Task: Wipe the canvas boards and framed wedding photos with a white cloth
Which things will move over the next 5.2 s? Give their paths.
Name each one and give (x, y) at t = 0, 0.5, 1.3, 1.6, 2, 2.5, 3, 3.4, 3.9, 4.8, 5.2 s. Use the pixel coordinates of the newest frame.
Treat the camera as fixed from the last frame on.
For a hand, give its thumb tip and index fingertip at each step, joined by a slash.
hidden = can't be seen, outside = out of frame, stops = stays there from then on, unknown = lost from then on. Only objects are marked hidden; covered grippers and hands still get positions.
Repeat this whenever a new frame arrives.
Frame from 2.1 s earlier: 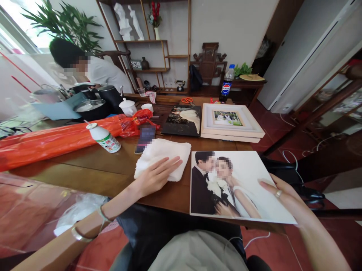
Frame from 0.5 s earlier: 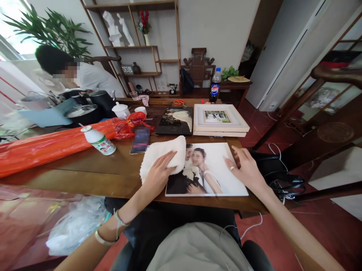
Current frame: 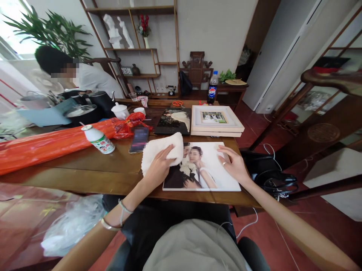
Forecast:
white cloth: (162, 154) (163, 153) (167, 147) (170, 148) (170, 152) (173, 154) (177, 162) (173, 153) (174, 166) (179, 177) (173, 151)
left hand: (164, 164)/(176, 161) (172, 164)/(179, 163) (168, 159)/(176, 157) (176, 157)/(182, 155) (175, 165)/(184, 163) (183, 165)/(188, 162) (182, 175)/(190, 172) (182, 161)/(188, 157) (182, 181)/(189, 179) (188, 193)/(194, 190) (184, 159)/(188, 153)
right hand: (220, 156)/(217, 152) (216, 158)/(214, 151) (214, 161)/(212, 150) (214, 161)/(212, 150) (212, 162)/(212, 150) (211, 164)/(211, 150) (210, 162)/(211, 150) (211, 162)/(211, 150) (212, 160)/(210, 150) (214, 157)/(209, 148) (214, 158)/(209, 148)

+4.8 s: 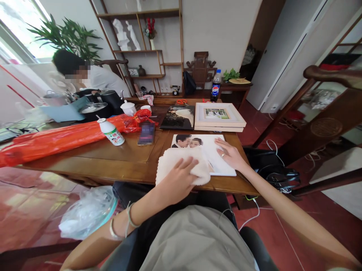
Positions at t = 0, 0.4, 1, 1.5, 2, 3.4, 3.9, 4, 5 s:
white cloth: (183, 166) (178, 143) (179, 170) (178, 138) (185, 158) (186, 142) (188, 154) (188, 142) (204, 161)
left hand: (191, 180)/(197, 178) (188, 150)/(192, 146) (186, 184)/(193, 185) (186, 147)/(191, 144) (195, 170)/(198, 168) (194, 153)/(199, 150) (199, 168)/(203, 165) (198, 153)/(201, 150) (219, 175)/(217, 171)

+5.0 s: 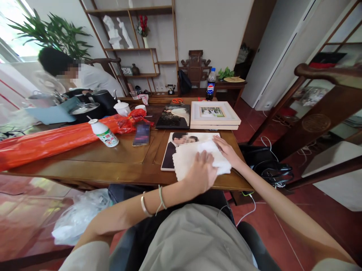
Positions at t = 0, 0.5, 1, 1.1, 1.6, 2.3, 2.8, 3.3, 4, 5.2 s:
white cloth: (200, 160) (193, 147) (201, 136) (193, 139) (176, 147) (177, 139) (179, 151) (177, 151) (176, 137) (182, 157)
left hand: (215, 173)/(214, 169) (205, 151)/(207, 149) (210, 136)/(211, 134) (200, 138)/(201, 137) (184, 158)/(186, 155) (187, 147)/(188, 144) (191, 163)/(191, 159) (188, 166)/(189, 162) (184, 146)/(187, 143) (182, 172)/(186, 174)

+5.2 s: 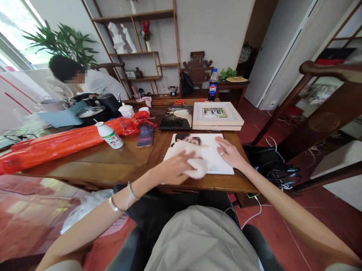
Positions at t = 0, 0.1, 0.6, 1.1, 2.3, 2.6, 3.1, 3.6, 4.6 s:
white cloth: (186, 159) (191, 169) (183, 139) (190, 159) (197, 144) (210, 174) (199, 141) (200, 141) (191, 146)
left hand: (186, 173)/(190, 176) (188, 184)/(194, 185) (194, 149)/(195, 146) (203, 176)/(200, 172) (213, 153)/(210, 150) (224, 189)/(220, 182) (212, 142)/(212, 142) (210, 142)/(213, 142) (201, 158)/(204, 156)

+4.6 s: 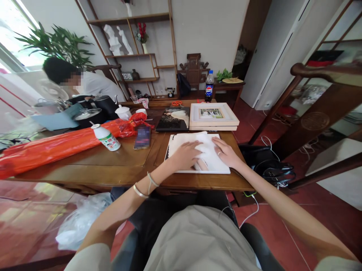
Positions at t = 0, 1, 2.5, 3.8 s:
white cloth: (188, 146) (187, 140) (182, 167) (184, 168)
left hand: (198, 158)/(201, 156) (196, 149)/(196, 148) (183, 182)/(189, 183) (181, 185)/(188, 190)

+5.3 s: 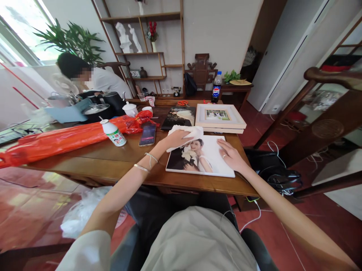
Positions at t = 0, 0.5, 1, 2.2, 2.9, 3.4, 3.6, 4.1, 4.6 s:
white cloth: (186, 137) (189, 163) (186, 139) (201, 154) (204, 159) (199, 159) (198, 144) (204, 137) (183, 141)
left hand: (193, 139)/(189, 140) (195, 178)/(198, 176) (196, 143)/(196, 142) (214, 170)/(211, 168) (217, 169)/(218, 165) (205, 171)/(210, 169) (203, 148)/(205, 150) (209, 139)/(213, 138) (192, 148)/(194, 147)

